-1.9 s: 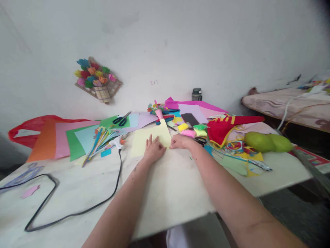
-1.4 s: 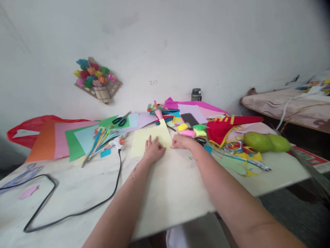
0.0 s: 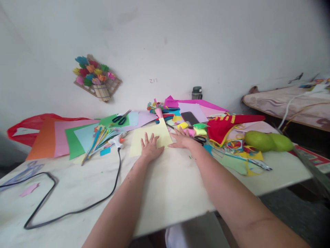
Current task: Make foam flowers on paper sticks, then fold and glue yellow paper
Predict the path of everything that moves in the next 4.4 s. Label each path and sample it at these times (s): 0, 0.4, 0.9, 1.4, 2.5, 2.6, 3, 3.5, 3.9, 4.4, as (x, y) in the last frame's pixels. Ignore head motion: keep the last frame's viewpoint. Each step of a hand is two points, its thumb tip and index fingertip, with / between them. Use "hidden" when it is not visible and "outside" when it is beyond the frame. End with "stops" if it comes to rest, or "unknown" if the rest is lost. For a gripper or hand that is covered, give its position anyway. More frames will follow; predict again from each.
right hand: (169, 147)/(170, 133) (165, 147)/(167, 134) (167, 149)/(168, 135) (152, 147)/(151, 138) (149, 148)/(148, 141) unknown

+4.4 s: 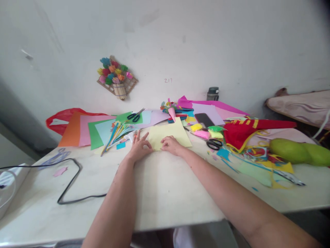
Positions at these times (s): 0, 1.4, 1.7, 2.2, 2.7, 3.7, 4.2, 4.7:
left hand: (152, 150)/(150, 150) (159, 148)/(155, 137) (159, 148)/(155, 138) (151, 147)/(149, 140) (159, 146)/(155, 137) (154, 147)/(150, 139) (154, 147)/(151, 139) (160, 149)/(161, 149)
right hand: (161, 149)/(162, 150) (160, 149)/(160, 138) (161, 149)/(160, 138) unknown

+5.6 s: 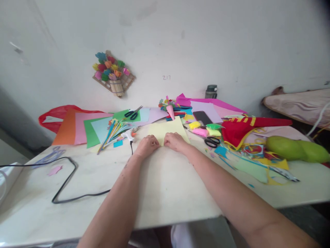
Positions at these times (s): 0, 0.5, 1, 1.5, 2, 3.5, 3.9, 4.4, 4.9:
left hand: (158, 145)/(159, 146) (158, 145)/(158, 146) (158, 145)/(157, 146) (157, 145)/(157, 145) (161, 144)/(160, 135) (149, 147)/(150, 146) (150, 147)/(150, 146) (148, 147)/(147, 146) (147, 146)/(147, 147)
right hand: (166, 143)/(165, 146) (165, 143)/(167, 145) (164, 144)/(167, 145) (164, 144)/(167, 137) (163, 145)/(166, 133) (158, 145)/(157, 146) (156, 145)/(155, 147) stops

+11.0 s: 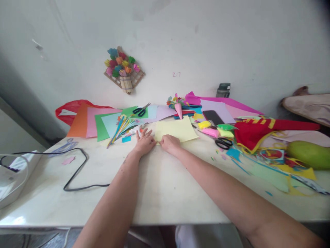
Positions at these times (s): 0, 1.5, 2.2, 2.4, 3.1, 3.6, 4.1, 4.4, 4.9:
left hand: (155, 142)/(154, 144) (158, 142)/(153, 136) (155, 140)/(153, 136) (158, 139)/(156, 131) (162, 140)/(160, 130) (165, 140)/(165, 132) (172, 139)/(172, 133) stops
right hand: (160, 142)/(162, 142) (162, 142)/(162, 132) (162, 142)/(164, 131) (161, 142)/(163, 132) (166, 141)/(168, 132) (172, 142)/(172, 132) (179, 141)/(178, 140) (177, 142)/(178, 143) (178, 142)/(180, 143)

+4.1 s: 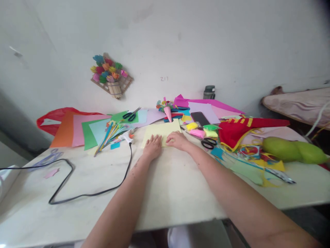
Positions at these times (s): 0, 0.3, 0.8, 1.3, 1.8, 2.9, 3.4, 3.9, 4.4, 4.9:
right hand: (167, 144)/(166, 143) (166, 145)/(166, 146) (166, 145)/(169, 146) (170, 146)/(173, 146) (163, 144)/(166, 146) (171, 143)/(172, 144) (171, 146)/(172, 146) (170, 145)/(174, 147) (172, 146)/(175, 147) (174, 147)/(175, 147)

